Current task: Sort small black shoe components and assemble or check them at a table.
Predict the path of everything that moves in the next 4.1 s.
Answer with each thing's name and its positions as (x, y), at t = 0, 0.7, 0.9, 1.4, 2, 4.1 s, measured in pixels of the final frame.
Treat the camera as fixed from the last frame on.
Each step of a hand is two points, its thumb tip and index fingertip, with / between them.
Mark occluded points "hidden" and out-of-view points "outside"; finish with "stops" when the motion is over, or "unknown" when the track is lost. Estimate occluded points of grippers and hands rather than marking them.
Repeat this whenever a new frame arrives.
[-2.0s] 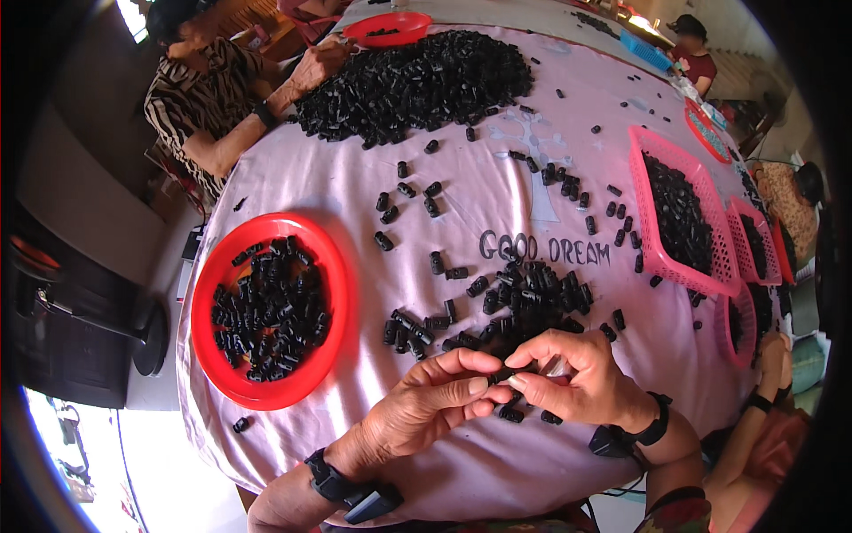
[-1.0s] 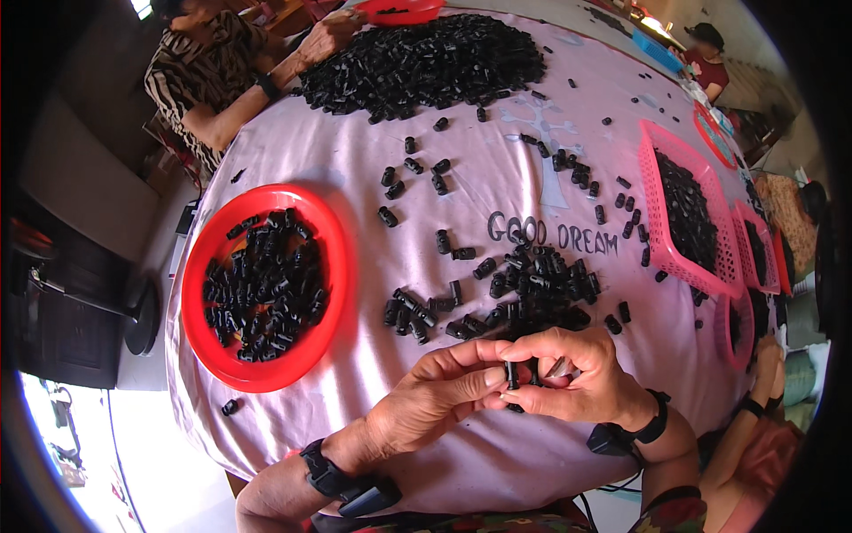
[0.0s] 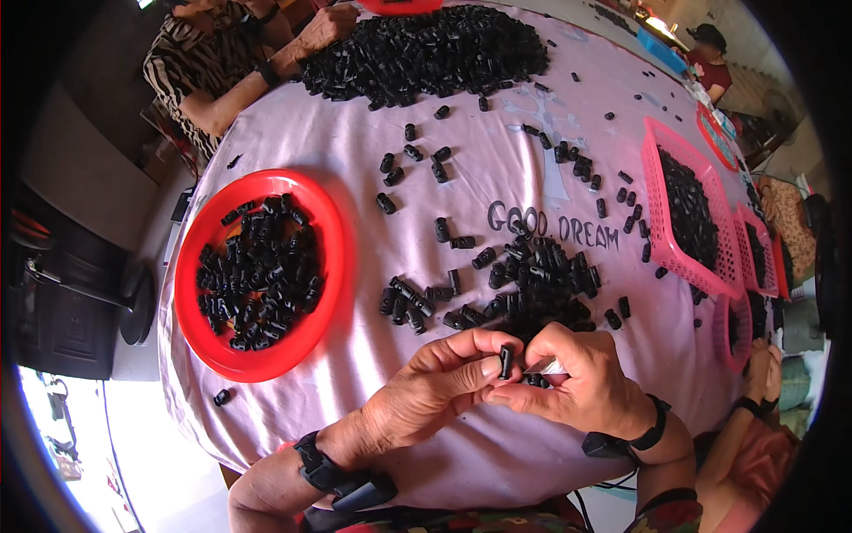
small metal trimming knife: (543, 366) (537, 363) (538, 363) (536, 363) (535, 364) (551, 382)
right hand: (499, 399)/(528, 363) (497, 394)/(532, 357) (496, 395)/(535, 360) (495, 398)/(539, 360) (496, 394)/(543, 366) (507, 384)/(508, 338)

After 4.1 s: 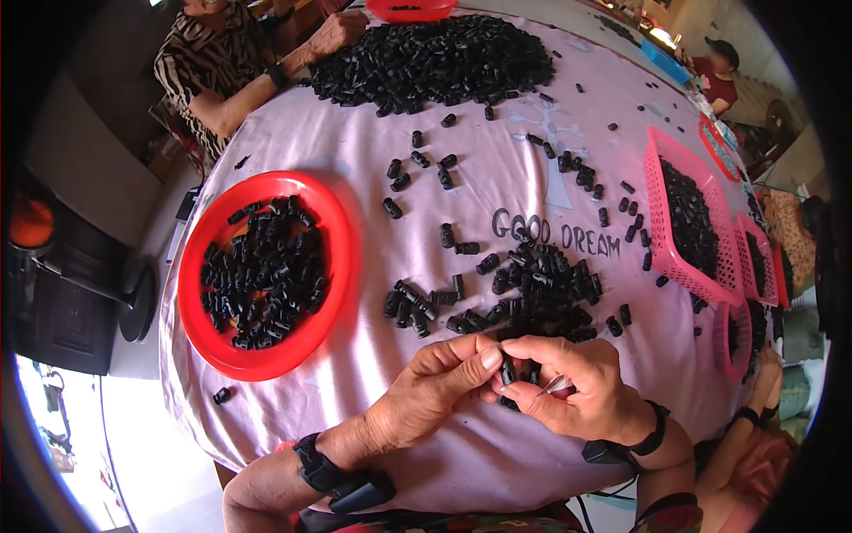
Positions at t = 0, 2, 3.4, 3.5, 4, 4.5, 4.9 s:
small metal trimming knife: (554, 384) (539, 369) (538, 370) (538, 369) (524, 374) (561, 373) (566, 364)
left hand: (489, 354)/(510, 361) (501, 372)/(525, 352) (504, 374)/(525, 355) (504, 374)/(525, 355) (494, 377)/(516, 361) (498, 366)/(518, 349) (502, 372)/(523, 362)
right hand: (510, 386)/(512, 340) (498, 399)/(541, 364) (498, 400)/(546, 368) (499, 398)/(547, 368) (496, 399)/(540, 371) (510, 397)/(532, 361) (523, 376)/(512, 350)

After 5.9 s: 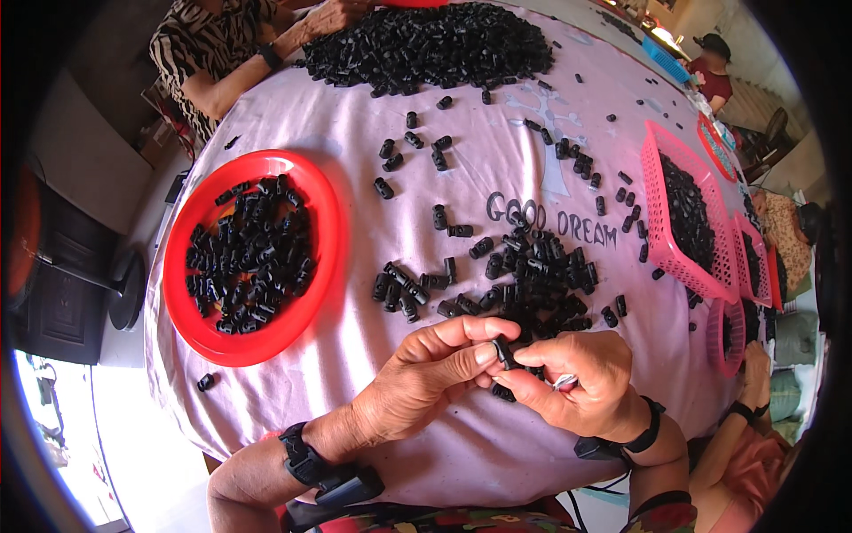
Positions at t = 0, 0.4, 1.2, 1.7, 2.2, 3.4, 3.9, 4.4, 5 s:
small metal trimming knife: (564, 381) (554, 399) (551, 369) (538, 360) (534, 360) (530, 362) (529, 363) (549, 369) (563, 368)
left hand: (487, 349)/(511, 329) (492, 353)/(514, 332) (491, 355)/(520, 335) (494, 362)/(519, 340) (496, 361)/(521, 341) (494, 363)/(518, 345) (495, 365)/(518, 344) (488, 347)/(508, 329) (475, 339)/(503, 343)
right hand: (512, 376)/(522, 352) (511, 379)/(506, 352) (494, 392)/(539, 366) (492, 394)/(533, 358) (488, 391)/(544, 362) (489, 393)/(546, 366) (490, 393)/(540, 365) (519, 376)/(507, 327) (519, 373)/(519, 345)

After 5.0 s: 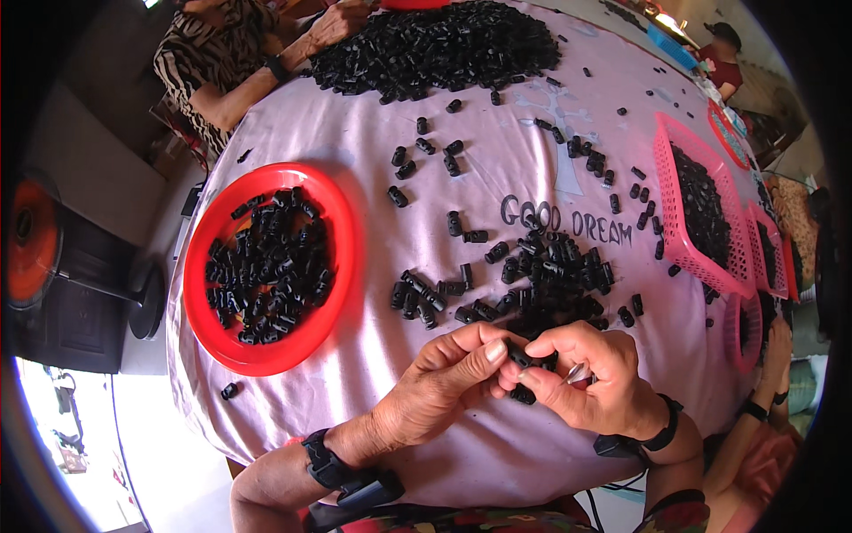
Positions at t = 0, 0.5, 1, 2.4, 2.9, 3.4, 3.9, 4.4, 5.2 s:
small metal trimming knife: (576, 373) (562, 399) (560, 382) (547, 370) (557, 362) (554, 363) (553, 366) (551, 366) (588, 364)
left hand: (491, 346)/(518, 349) (499, 350)/(523, 346) (498, 352)/(526, 339) (508, 364)/(533, 345) (512, 358)/(536, 340) (515, 365)/(539, 349) (512, 368)/(536, 349) (511, 366)/(535, 350) (502, 362)/(531, 353)
right hand: (534, 378)/(533, 351) (532, 371)/(527, 348) (515, 397)/(539, 369) (502, 395)/(546, 358) (508, 393)/(550, 359) (506, 398)/(557, 362) (505, 400)/(557, 364) (505, 400)/(552, 363) (544, 362)/(538, 339)

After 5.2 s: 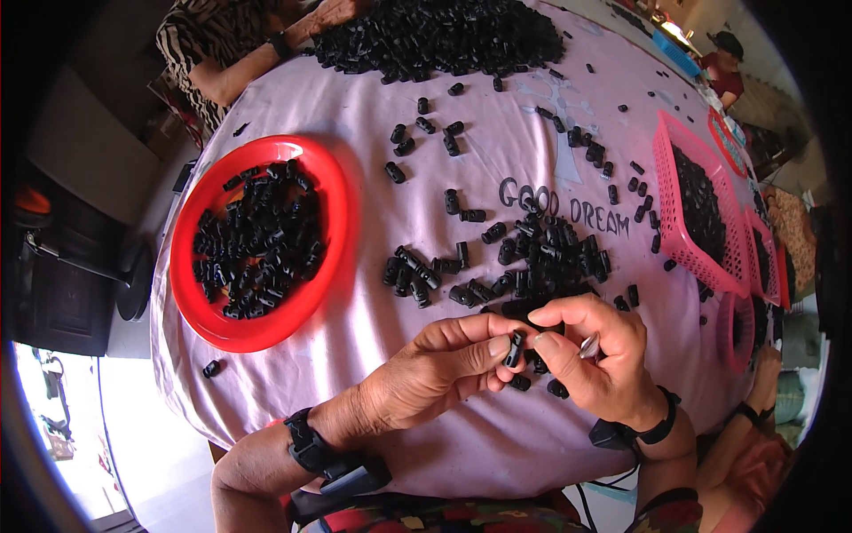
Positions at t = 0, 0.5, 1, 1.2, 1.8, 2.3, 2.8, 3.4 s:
small black plastic shoe component: (514, 349) (519, 340) (521, 333) (516, 337) (515, 346) (517, 352) stops
small metal trimming knife: (588, 346) (582, 350) (588, 351) (584, 359) (566, 391) (549, 352) (544, 352) (543, 357)
left hand: (499, 341)/(529, 335) (500, 334)/(527, 320) (492, 326)/(518, 313) (496, 327)/(520, 316) (501, 338)/(523, 330) (504, 339)/(532, 333) (507, 349)/(532, 336) (506, 347)/(530, 337)
right hand: (543, 343)/(538, 318) (541, 349)/(533, 325) (538, 354)/(544, 330) (529, 360)/(536, 331) (516, 377)/(529, 360) (500, 387)/(540, 345) (499, 389)/(541, 347) (500, 391)/(543, 354)

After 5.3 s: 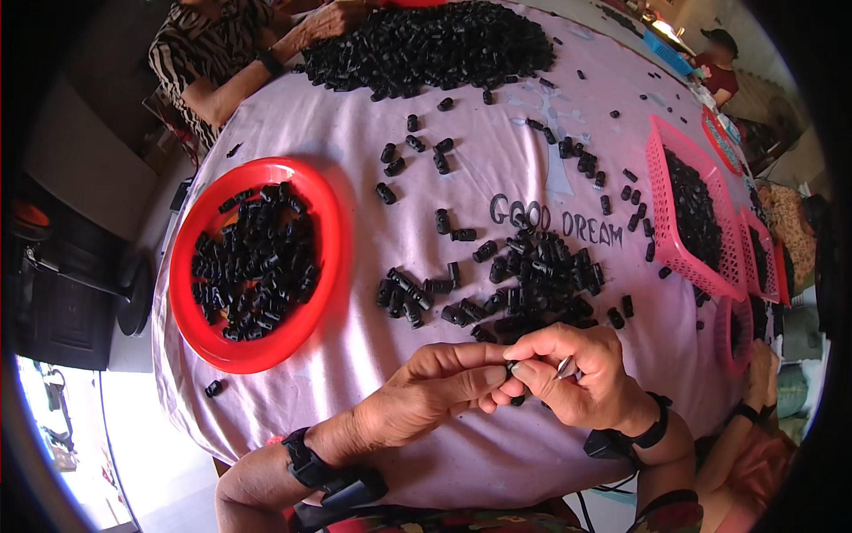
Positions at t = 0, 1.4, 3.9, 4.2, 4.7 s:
small black plastic shoe component: (513, 368) (509, 371) (398, 345) stops
small metal trimming knife: (566, 368) (566, 362) (599, 314) (582, 338) (583, 343)
left hand: (493, 379)/(518, 359) (490, 371)/(518, 356) (506, 293)/(516, 300) (520, 337)/(534, 337) (514, 343)/(528, 341)
right hand: (524, 372)/(512, 353) (524, 372)/(513, 351) (565, 302)/(552, 291) (542, 339)/(531, 317) (541, 346)/(529, 326)

